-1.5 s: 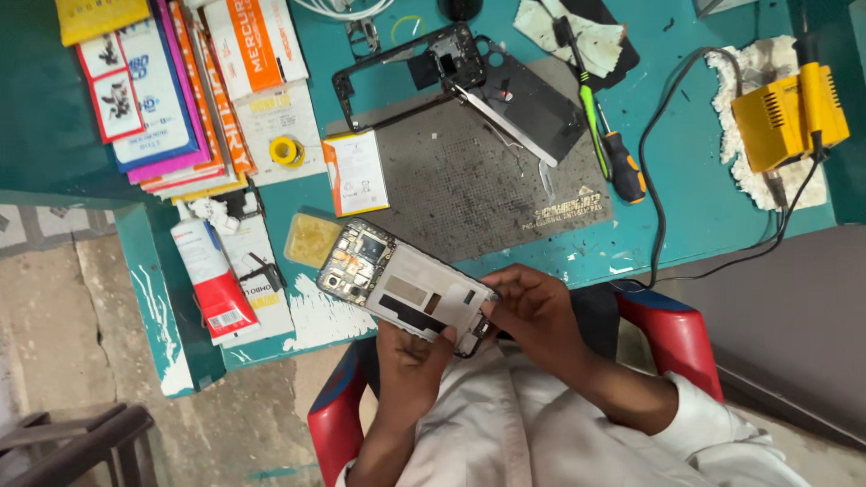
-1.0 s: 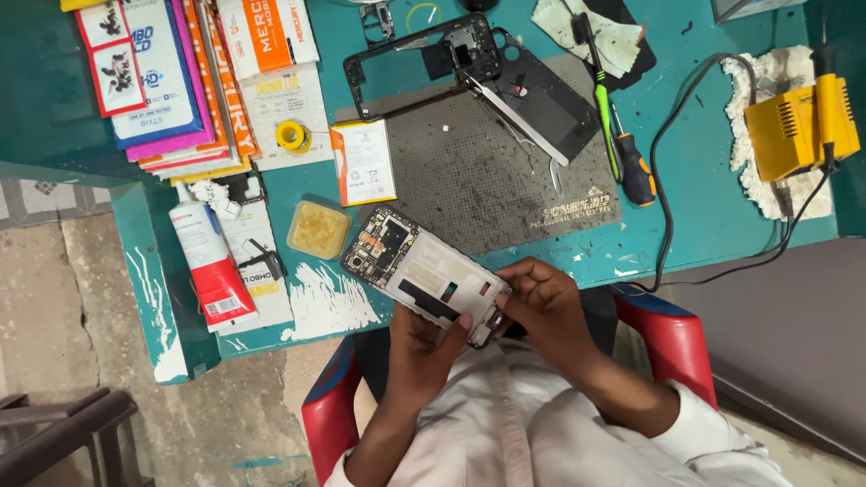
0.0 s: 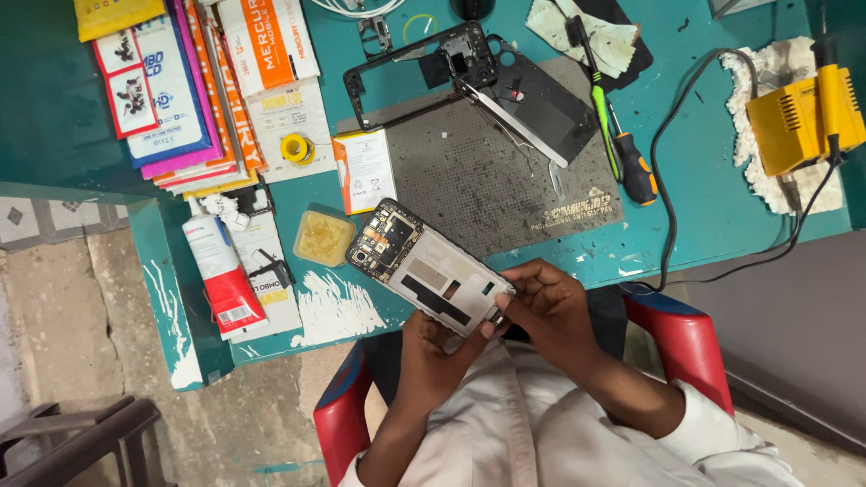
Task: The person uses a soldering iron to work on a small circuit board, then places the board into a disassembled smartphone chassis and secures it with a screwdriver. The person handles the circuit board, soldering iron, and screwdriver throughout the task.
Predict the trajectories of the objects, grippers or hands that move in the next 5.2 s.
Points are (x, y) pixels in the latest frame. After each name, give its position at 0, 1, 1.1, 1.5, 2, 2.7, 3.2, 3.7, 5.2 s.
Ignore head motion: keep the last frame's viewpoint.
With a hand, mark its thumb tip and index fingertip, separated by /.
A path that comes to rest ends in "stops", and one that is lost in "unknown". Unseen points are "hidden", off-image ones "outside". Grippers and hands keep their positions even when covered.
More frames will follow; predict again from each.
open smartphone chassis with circuit board: (430, 271) (419, 204) (420, 199) (414, 195) (421, 198) (420, 201) (407, 215) (409, 213) (401, 217)
left hand: (487, 328)/(471, 297) (474, 252)/(452, 217) (476, 241)/(451, 207) (469, 236)/(447, 201) (474, 243)/(450, 204) (475, 249)/(446, 211) (463, 264)/(438, 229) (461, 266)/(437, 234) (455, 266)/(431, 231)
right hand: (500, 297)/(500, 279) (525, 215)/(524, 209) (530, 208)/(529, 207) (527, 207)/(528, 207) (530, 210)/(529, 212) (542, 217)/(544, 220) (533, 237)/(539, 241) (534, 240)/(539, 244) (825, 160)/(844, 151)

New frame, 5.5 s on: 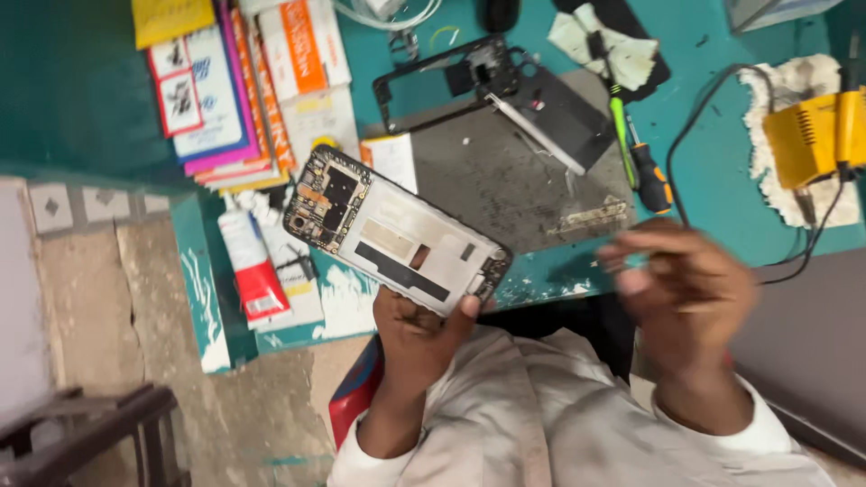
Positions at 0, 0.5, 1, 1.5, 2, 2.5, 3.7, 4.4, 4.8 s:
open smartphone chassis with circuit board: (396, 233) (400, 269) (406, 278) (407, 273) (476, 265) (504, 245) stops
thin black antenna cable: hidden hidden hidden hidden hidden hidden hidden (499, 177) (513, 193)
left hand: (471, 303)/(443, 260) (497, 350)/(443, 296) (503, 361)/(453, 302) (502, 355)/(451, 297) (521, 372)/(508, 329) (466, 314)/(443, 290) (436, 273)/(430, 273) (505, 193)/(482, 167) (503, 196)/(477, 170)
right hand: (631, 263)/(635, 237) (531, 317)/(516, 257) (545, 316)/(518, 268) (539, 325)/(516, 262) (566, 283)/(552, 246) (578, 230)/(565, 207) (557, 162)/(565, 162) (533, 204)/(541, 202) (534, 206)/(542, 204)

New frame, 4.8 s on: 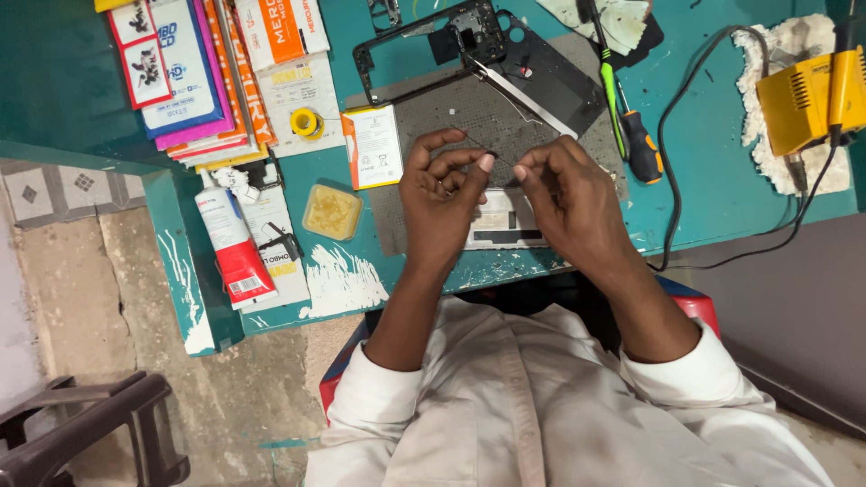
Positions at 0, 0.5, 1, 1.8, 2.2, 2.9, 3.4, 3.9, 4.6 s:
open smartphone chassis with circuit board: (497, 218) (497, 218) (497, 218) (497, 218) (497, 218) (497, 218) (497, 217) (495, 219) (506, 235)
thin black antenna cable: (498, 158) (495, 164) (500, 167) (525, 164) (512, 202) (498, 209) hidden hidden hidden
tiny black square piece: (494, 154) (460, 142) (467, 153) (438, 147) stops
left hand: (488, 162)/(461, 135) (459, 151)/(428, 135) (464, 163)/(436, 150) (423, 144)/(411, 130) (479, 196)/(461, 164) (485, 214)/(459, 183) (449, 227)/(422, 203) (459, 221)/(424, 195) (448, 235)/(434, 197)
right hand: (520, 171)/(528, 170) (525, 181)/(535, 180) (529, 183)/(539, 181) (559, 185)/(569, 185) (538, 212)/(546, 205) (504, 221)/(504, 204) (554, 227)/(556, 217) (549, 237)/(548, 226) (607, 203)/(617, 193)

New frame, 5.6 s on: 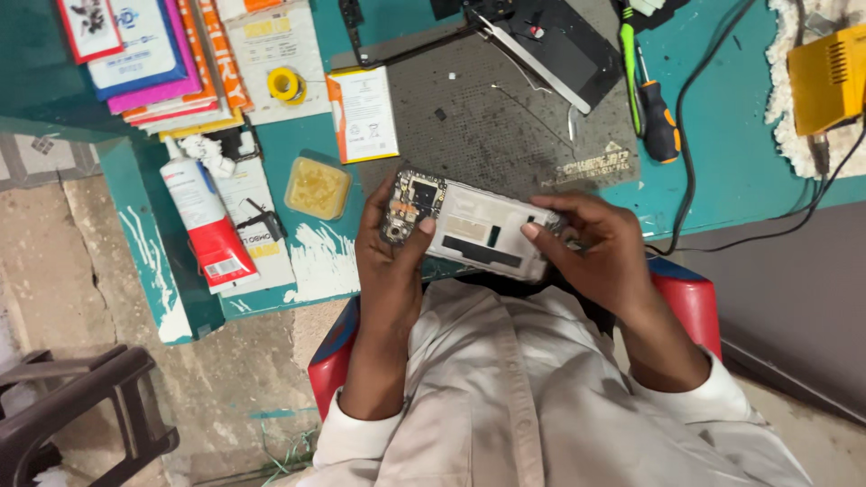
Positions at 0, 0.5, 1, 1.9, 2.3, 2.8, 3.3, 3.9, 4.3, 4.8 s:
open smartphone chassis with circuit board: (476, 227) (464, 226) (464, 240) (481, 211) (486, 212) (472, 193) (475, 181) (476, 170) (476, 170) (486, 158)
black and orange screwdriver: (656, 115) (656, 115) (656, 115) (656, 115) (656, 115) (656, 115) (652, 98) (669, 107) (757, 128) (675, 120)
left hand: (439, 227)/(405, 179) (444, 245)/(397, 193) (439, 264)/(377, 211) (438, 219)/(355, 168) (433, 215)/(363, 168) (439, 214)/(376, 175) (454, 223)/(412, 176) (446, 219)/(410, 172) (455, 213)/(417, 161) (444, 205)/(393, 160)
right hand: (528, 229)/(532, 198) (556, 228)/(540, 193) (562, 252)/(550, 206) (574, 241)/(578, 195) (573, 238)/(576, 195) (547, 183)/(552, 152) (645, 126)/(654, 121) (670, 138)/(697, 121) (746, 146)/(828, 148) (651, 138)/(720, 112)

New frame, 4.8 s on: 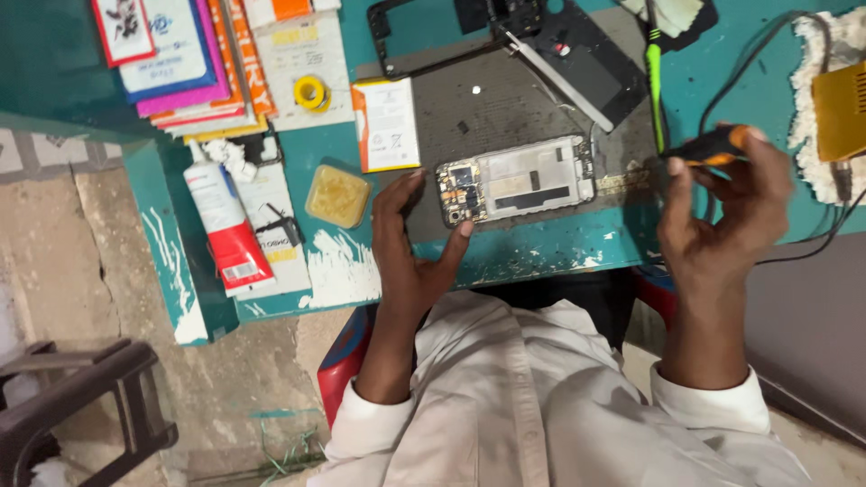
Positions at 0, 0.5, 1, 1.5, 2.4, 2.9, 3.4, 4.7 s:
black and orange screwdriver: (704, 147) (530, 194) (520, 201) (520, 203) (483, 191) (479, 177) (490, 191) (509, 191)
left hand: (466, 222)/(418, 176) (444, 214)/(429, 181) (426, 207)/(428, 179) (428, 207)/(428, 181) (432, 206)/(431, 178) (443, 215)/(437, 182) (478, 224)/(467, 185) (481, 215)/(480, 198)
right hand: (678, 164)/(753, 145) (517, 203)/(564, 190) (507, 207)/(547, 195) (505, 210)/(543, 198) (458, 231)/(465, 204) (480, 206)/(479, 179) (482, 210)/(481, 181) (507, 205)/(504, 177)

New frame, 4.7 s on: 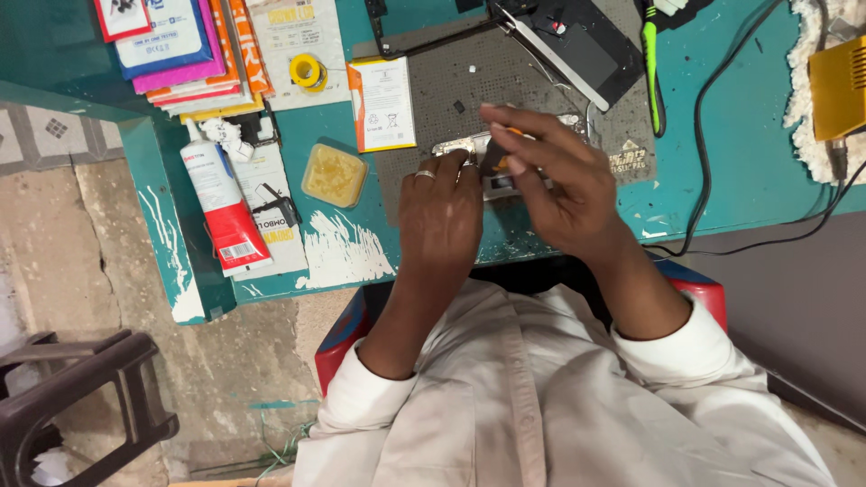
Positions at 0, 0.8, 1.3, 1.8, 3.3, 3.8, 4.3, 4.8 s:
black and orange screwdriver: (499, 157) (509, 170) (694, 129) (667, 128) (659, 129) (659, 154) (528, 170) (520, 172)
left hand: (474, 188)/(474, 172) (477, 190)/(475, 163) (468, 185)/(469, 168) (479, 176)/(474, 165) (474, 186)/(477, 177) (480, 214)/(475, 184) (486, 234)/(476, 186) (506, 258)/(475, 185)
right hand: (498, 172)/(495, 142) (495, 184)/(505, 142) (683, 143)/(730, 143) (647, 142)/(682, 145) (646, 140)/(684, 140) (652, 165)/(715, 157) (524, 184)/(563, 160) (511, 189)/(547, 164)

